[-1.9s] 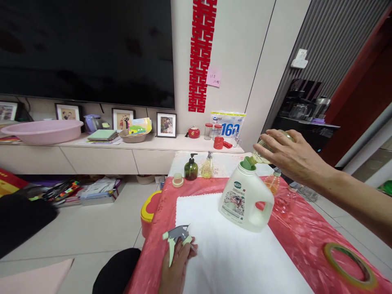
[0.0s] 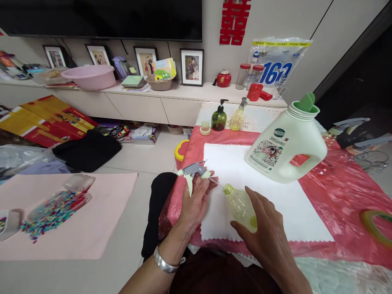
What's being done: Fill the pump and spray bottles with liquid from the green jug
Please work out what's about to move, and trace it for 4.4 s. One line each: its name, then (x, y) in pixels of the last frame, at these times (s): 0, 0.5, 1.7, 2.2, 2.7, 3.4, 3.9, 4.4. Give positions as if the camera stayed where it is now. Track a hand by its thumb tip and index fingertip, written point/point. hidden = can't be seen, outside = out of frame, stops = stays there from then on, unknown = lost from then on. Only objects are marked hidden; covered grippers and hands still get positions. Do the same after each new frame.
clear yellow-green bottle: (241, 207) (233, 208) (228, 211) (229, 212) (228, 221) (227, 208) stops
gray and pale green spray head: (194, 171) (203, 176) (203, 175) (205, 176) (206, 177) (197, 171) stops
left hand: (210, 179)/(206, 172) (217, 187)/(214, 177) (218, 187)/(213, 177) (219, 188)/(218, 179) (219, 193)/(222, 182) (209, 180)/(210, 174) (209, 182)/(210, 178) (209, 183)/(209, 177)
right hand: (236, 217)/(245, 189) (228, 217)/(239, 189) (225, 220)/(236, 193) (225, 219)/(238, 192) (242, 217)/(220, 203) (230, 225)/(242, 192) (216, 226)/(235, 198) (246, 204)/(221, 197)

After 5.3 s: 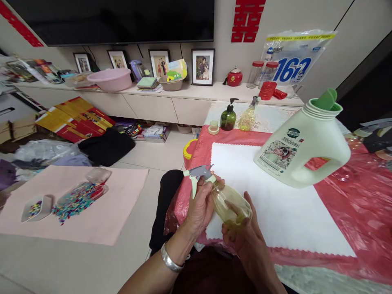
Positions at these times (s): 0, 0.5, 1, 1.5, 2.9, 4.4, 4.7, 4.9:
clear yellow-green bottle: (231, 205) (233, 206) (231, 206) (231, 208) (226, 204) (224, 199) (225, 192) (224, 170)
gray and pale green spray head: (200, 172) (204, 169) (202, 167) (204, 168) (204, 168) (225, 177) (242, 191) (245, 161)
left hand: (213, 180)/(210, 175) (213, 179)/(211, 175) (210, 177)/(215, 177) (213, 179)/(213, 174) (212, 180)/(214, 175) (225, 184)/(222, 173) (231, 190)/(236, 178) (222, 182)/(212, 160)
right hand: (244, 215)/(245, 195) (250, 213)/(230, 201) (241, 222)/(238, 197) (239, 226)/(243, 197) (236, 219)/(238, 196) (247, 213)/(252, 194) (240, 196)/(239, 191) (244, 163)/(246, 162)

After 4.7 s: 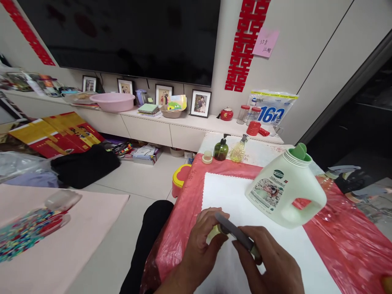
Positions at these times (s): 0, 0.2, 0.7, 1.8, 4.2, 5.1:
clear yellow-green bottle: (217, 233) (217, 206) (221, 162) stops
gray and pale green spray head: (235, 233) (236, 197) (229, 147) stops
left hand: (225, 233)/(229, 218) (214, 220)/(206, 195) (212, 231)/(215, 213) (207, 228)/(210, 214) unknown
right hand: (235, 242)/(233, 235) (238, 203)/(239, 201) (232, 150)/(233, 149) (354, 208)/(378, 214) unknown

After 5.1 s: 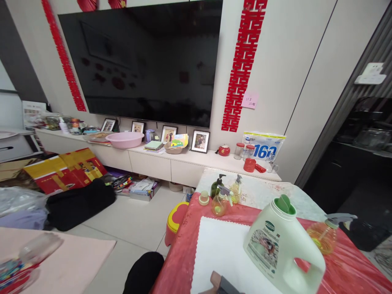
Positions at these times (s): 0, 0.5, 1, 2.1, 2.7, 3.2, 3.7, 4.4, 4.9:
clear pink bottle: hidden hidden hidden (325, 208) (330, 199) (325, 190) (322, 189) outside outside
gray and pink spray head: hidden hidden (190, 240) (194, 248) (195, 249) (194, 249) (194, 249) (176, 230) (176, 228)

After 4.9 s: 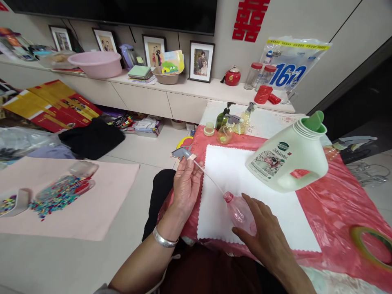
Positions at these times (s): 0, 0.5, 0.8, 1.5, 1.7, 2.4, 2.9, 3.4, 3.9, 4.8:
clear pink bottle: (241, 214) (236, 209) (235, 206) (234, 212) (234, 214) (233, 215) (233, 215) (232, 218) (233, 224) (219, 225)
gray and pink spray head: (183, 154) (202, 164) (212, 170) (215, 172) (215, 173) (217, 174) (217, 172) (220, 172) (221, 173) (231, 195)
left hand: (193, 159)/(189, 158) (213, 172)/(209, 167) (224, 180)/(221, 173) (225, 184)/(226, 179) (223, 183)/(226, 180) (226, 184)/(226, 181) (226, 183)/(223, 179) (226, 184)/(226, 181) (229, 189)/(228, 183) (226, 205)/(228, 199)
right hand: (239, 223)/(243, 195) (231, 218)/(239, 190) (228, 212)/(241, 186) (230, 215)/(240, 189) (231, 216)/(240, 189) (231, 217)/(237, 190) (228, 216)/(237, 189) (232, 214)/(232, 189) (239, 218)/(227, 193) (241, 201)/(236, 204)

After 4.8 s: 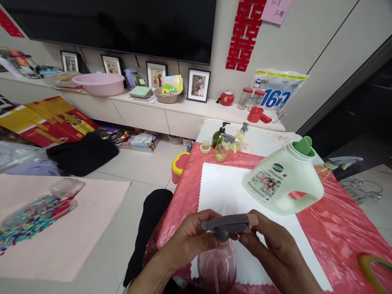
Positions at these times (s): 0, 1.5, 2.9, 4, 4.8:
clear pink bottle: (217, 265) (242, 156) (237, 157) stops
gray and pink spray head: (229, 224) (249, 139) stops
left hand: (224, 238)/(227, 229) (205, 216)/(213, 208) (204, 215)/(212, 208) stops
right hand: (240, 232)/(235, 235) (247, 144)/(253, 141) (247, 146)/(245, 146) (317, 220)/(321, 213) (317, 170)/(318, 171)

